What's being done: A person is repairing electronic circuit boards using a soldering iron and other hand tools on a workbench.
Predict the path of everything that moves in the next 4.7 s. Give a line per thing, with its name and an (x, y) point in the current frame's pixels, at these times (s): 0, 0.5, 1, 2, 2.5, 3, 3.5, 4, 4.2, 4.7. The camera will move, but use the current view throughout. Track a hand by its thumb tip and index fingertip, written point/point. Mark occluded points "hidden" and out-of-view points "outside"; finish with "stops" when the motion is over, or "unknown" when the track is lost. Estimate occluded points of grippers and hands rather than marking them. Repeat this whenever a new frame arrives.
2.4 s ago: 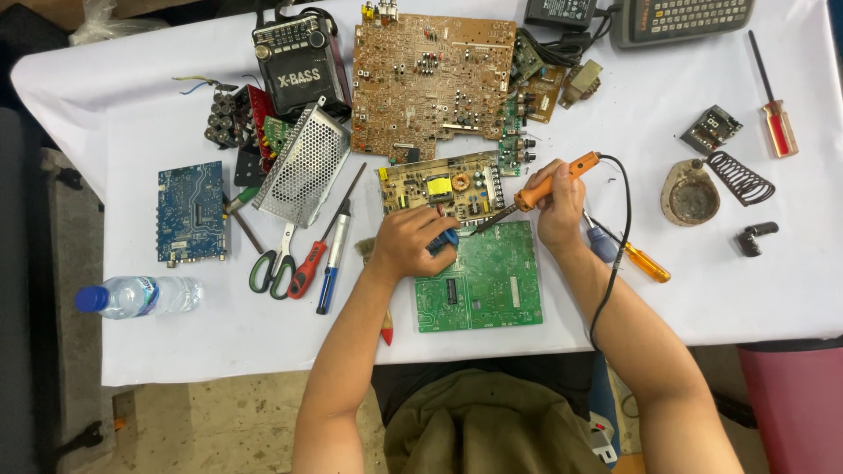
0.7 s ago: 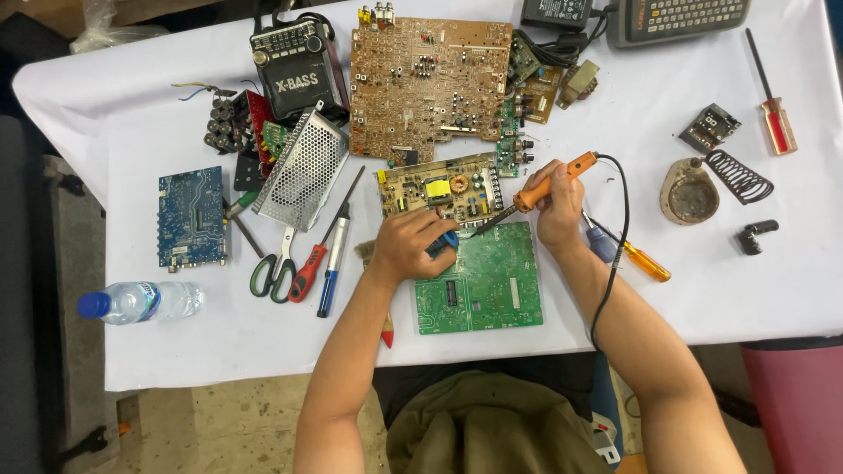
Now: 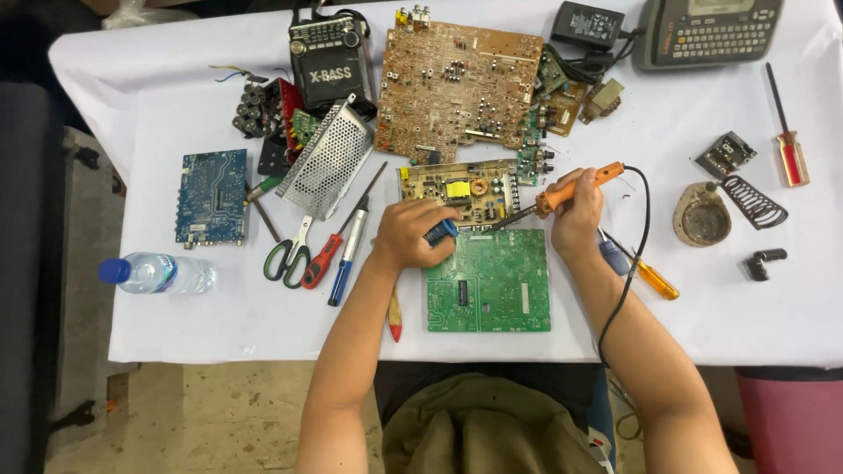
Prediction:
orange-handled soldering iron: (552, 199) (535, 207) (525, 213) stops
left hand: (452, 234)/(461, 221) (445, 238)/(444, 232) stops
right hand: (597, 174)/(556, 192) (571, 183)/(534, 201) (553, 188)/(523, 207) stops

